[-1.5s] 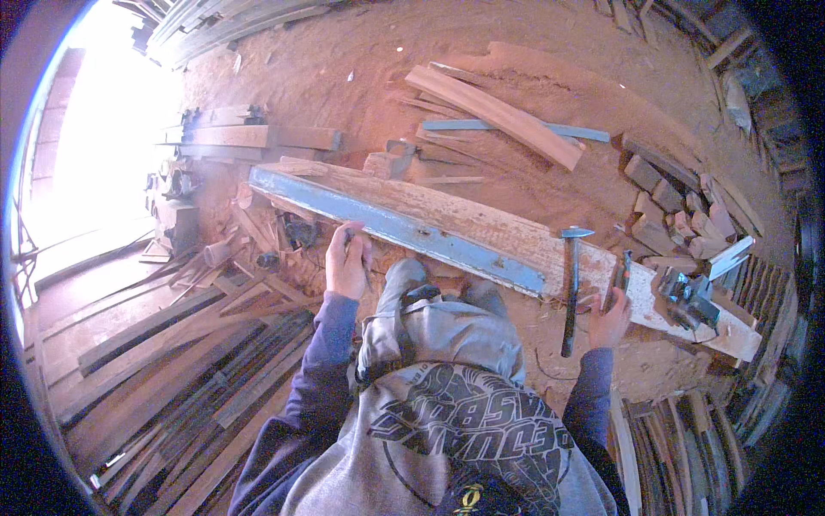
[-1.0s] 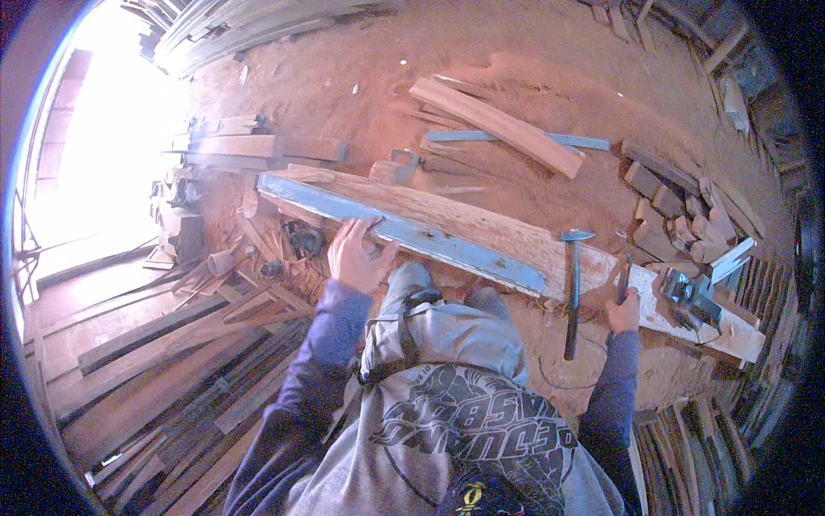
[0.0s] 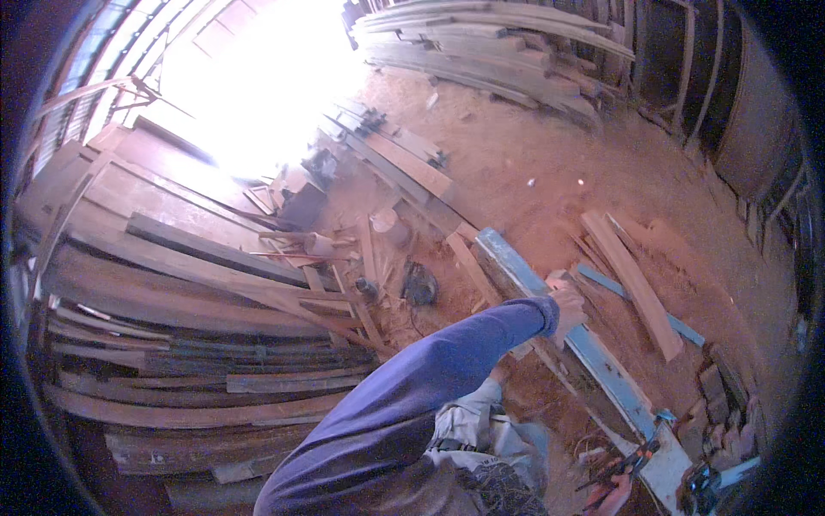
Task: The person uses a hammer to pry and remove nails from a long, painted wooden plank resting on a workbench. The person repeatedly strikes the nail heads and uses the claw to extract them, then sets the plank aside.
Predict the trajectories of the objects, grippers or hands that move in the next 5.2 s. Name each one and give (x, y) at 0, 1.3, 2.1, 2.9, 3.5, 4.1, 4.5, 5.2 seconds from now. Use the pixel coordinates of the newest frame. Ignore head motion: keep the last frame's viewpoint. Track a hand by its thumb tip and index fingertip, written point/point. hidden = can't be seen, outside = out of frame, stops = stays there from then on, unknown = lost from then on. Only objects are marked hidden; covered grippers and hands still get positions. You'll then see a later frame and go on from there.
blue painted wooden plank: (571, 329) (548, 359) (543, 358) (546, 360) (547, 359) (543, 361) (541, 360) (547, 364)
pincers with black and orange handles: (619, 475) (550, 429) (565, 425) (592, 423) (587, 428) (594, 422) (596, 417) (574, 428)
left hand: (554, 345)/(573, 319) (542, 360)/(548, 356) (541, 362)/(546, 358) (544, 359)/(542, 359) (543, 357)/(545, 356) (538, 359)/(537, 360) (538, 360)/(535, 362) (541, 358)/(542, 357)
right hand: (616, 471)/(615, 465) (537, 454)/(548, 423) (564, 449)/(564, 422) (596, 441)/(592, 423) (589, 434)/(586, 422) (591, 430)/(569, 417) (596, 424)/(572, 412) (575, 424)/(561, 420)

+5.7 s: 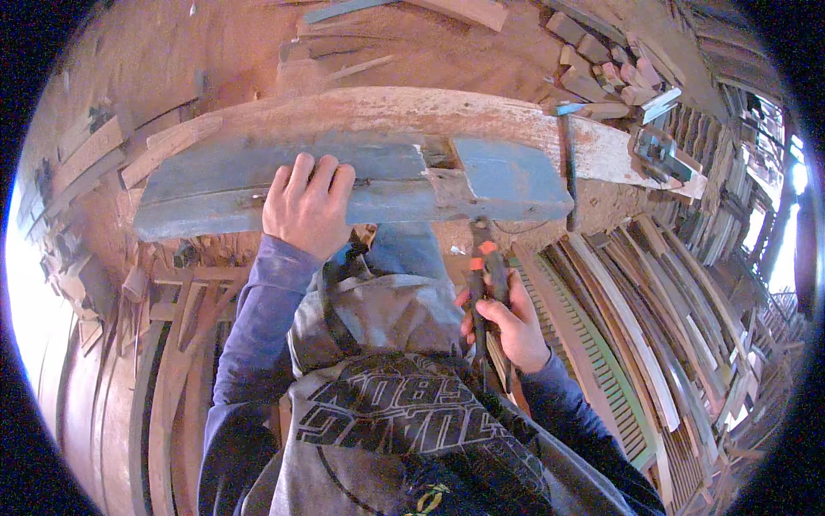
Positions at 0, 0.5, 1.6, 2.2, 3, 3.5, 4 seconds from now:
pincers with black and orange handles: (489, 286) (463, 298) (463, 297) (477, 277) (492, 275) (480, 270) (474, 255)
thin metal nail punch: (313, 191) hidden (320, 199) (321, 201) (322, 204) (321, 208) (326, 217)
left hand: (335, 194)/(340, 183) (339, 197)/(351, 162) (344, 197)/(352, 167) (343, 198)/(353, 168) (339, 202)/(351, 170) (338, 199)/(351, 170) (339, 203)/(351, 178)
right hand: (482, 304)/(483, 283) (483, 358)/(457, 295) (505, 351)/(470, 297) (535, 325)/(485, 274) (504, 284)/(493, 268) (492, 263)/(456, 259) (480, 246)/(446, 264)

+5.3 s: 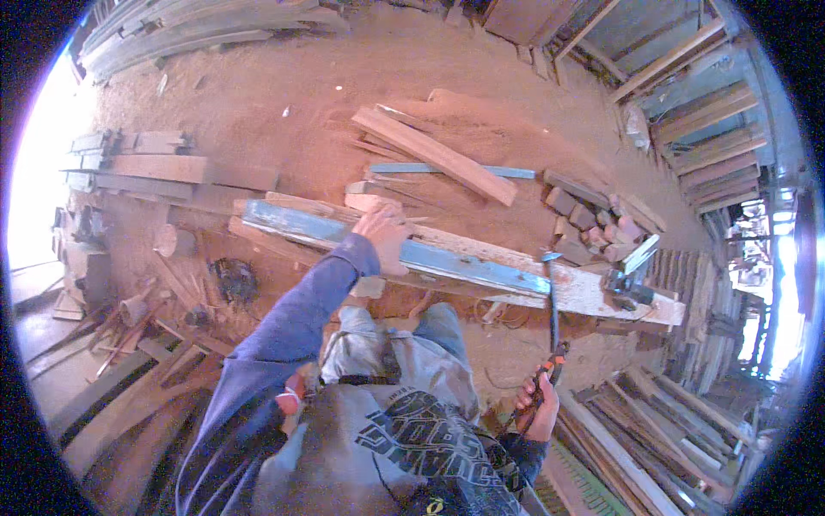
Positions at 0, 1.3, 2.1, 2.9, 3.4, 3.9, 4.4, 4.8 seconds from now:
blue painted wooden plank: (397, 250) (413, 251) (413, 251) (413, 251) (413, 251) (413, 251) (419, 264) (410, 268)
hammer with dark handle: (553, 297) (551, 290) (598, 241) (653, 225) (537, 255) (514, 244) (493, 251) (496, 257)
pincers with black and orange handles: (543, 384) (569, 293) stops
thin metal nail punch: hidden (444, 248) (460, 247) (459, 242) (462, 239) (447, 248) (432, 257) (421, 264)
left hand: (404, 263)/(411, 227) (456, 247)/(450, 244) (464, 256)/(464, 247) (465, 250)/(462, 245) (462, 251)/(463, 243) (487, 240)/(478, 227) (431, 261)/(420, 260) (411, 264)/(394, 254)
right hand: (547, 374)/(538, 369) (549, 316)/(556, 308) (582, 297)/(580, 268) (598, 273)/(585, 254) (550, 284)/(552, 266) (494, 280)/(509, 263) (480, 289)/(501, 278) (482, 292)/(504, 280)

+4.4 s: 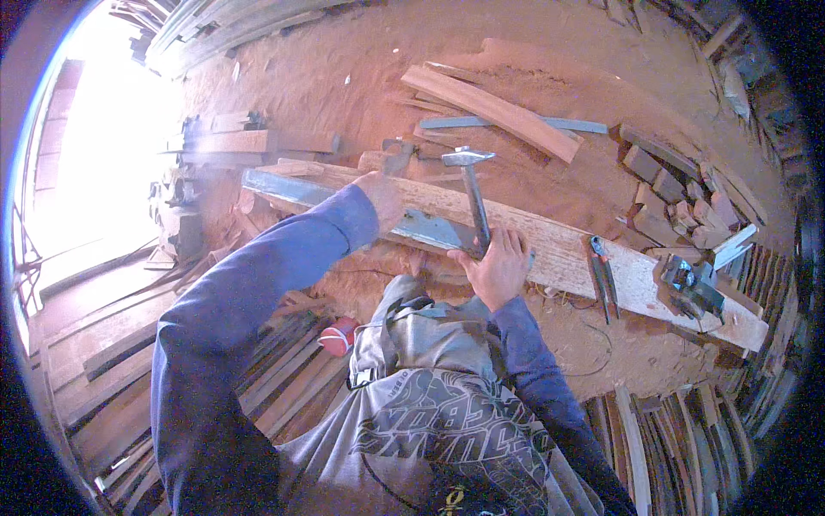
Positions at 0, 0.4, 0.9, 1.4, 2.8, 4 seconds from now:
blue painted wooden plank: (384, 219) (382, 223) (374, 219) (365, 211) (381, 212) (381, 212)
hammer with dark handle: (477, 209) (477, 216) (483, 230) (498, 221) (474, 335) (538, 254)
thin metal nail punch: (399, 213) (391, 220) (374, 201) (380, 203) (441, 216) (434, 213)
left hand: (386, 216)/(378, 215) (376, 219)/(362, 209) (363, 210)/(362, 203) (375, 197)/(387, 206) (434, 221)/(449, 221) (432, 222)/(440, 219)
right hand: (453, 252)/(486, 242) (453, 255)/(486, 245) (453, 262)/(490, 239) (460, 261)/(505, 232) (413, 326)/(443, 320) (502, 267)/(529, 269)

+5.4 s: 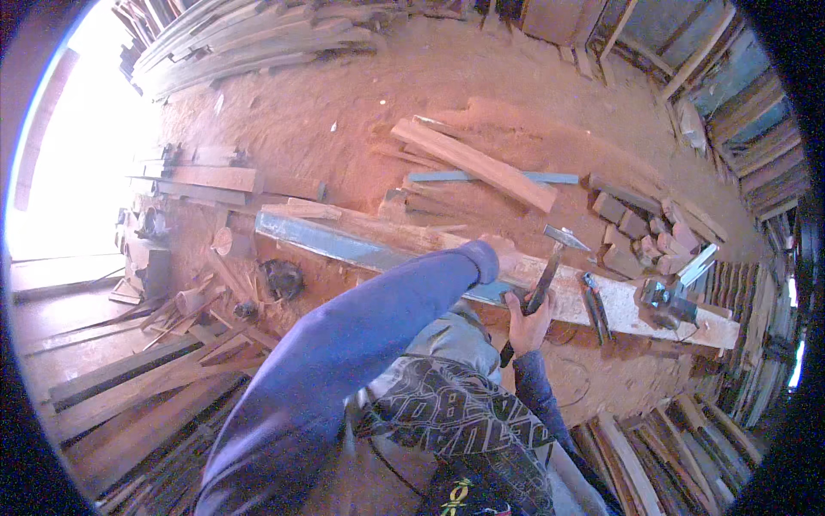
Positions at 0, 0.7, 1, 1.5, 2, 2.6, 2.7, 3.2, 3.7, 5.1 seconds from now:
blue painted wooden plank: (397, 263) (399, 263) (400, 264) (399, 267) (397, 267) (398, 272) (399, 271) (397, 271) (400, 278) (404, 284)
hammer with dark handle: (543, 281) (544, 274) (546, 273) (546, 271) (548, 266) (545, 267) (545, 268) (546, 268) (552, 293) (552, 297)
pincers with black and orange handles: (594, 306) (594, 306) (594, 306) (594, 306) (594, 306) (594, 306) (594, 306) (594, 306) (594, 306) (517, 367)
thin metal nail punch: hidden (430, 268) (430, 267) (429, 265) (429, 264) (415, 260) (412, 260) (400, 256) (435, 274) hidden
left hand: (509, 260)/(502, 257) (430, 272)/(436, 264) (430, 278)/(438, 271) (435, 276)/(436, 265) (421, 277)/(431, 268) (429, 277)/(436, 265) (427, 275)/(433, 263) (412, 261)/(409, 258) (426, 278)/(436, 271) (376, 280)/(381, 264)
right hand: (509, 293)/(531, 291) (511, 289)/(532, 289) (509, 291)/(532, 286) (506, 289)/(530, 291) (509, 290)/(532, 284) (504, 291)/(529, 290) (504, 291)/(530, 289) (510, 294)/(528, 295) (546, 312)/(553, 311) (516, 397)/(519, 374)

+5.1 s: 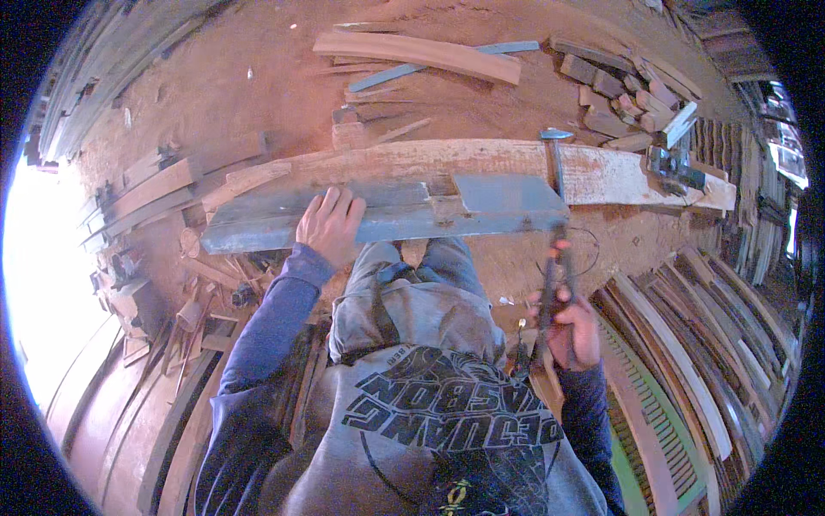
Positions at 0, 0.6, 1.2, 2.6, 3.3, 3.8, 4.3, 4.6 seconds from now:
blue painted wooden plank: (387, 213) (385, 224) (386, 226) (386, 231) (381, 228) (385, 228) (388, 225) (388, 215)
pincers with black and orange handles: (558, 290) (438, 319) (441, 302) (453, 261) (462, 264) (455, 249) (448, 272) (463, 278)
left hand: (356, 227)/(355, 208) (362, 230)/(363, 221) (362, 233)/(364, 226) (358, 238)/(362, 229) (358, 235)/(361, 231) (355, 234)/(359, 232) (356, 233)/(359, 229) (355, 224)/(360, 204)
right hand: (559, 316)/(556, 289) (463, 349)/(445, 306) (476, 329)/(451, 294) (475, 285)/(461, 267) (478, 293)/(448, 271) (458, 262)/(444, 264) (441, 287)/(439, 283) (447, 294)/(449, 278)

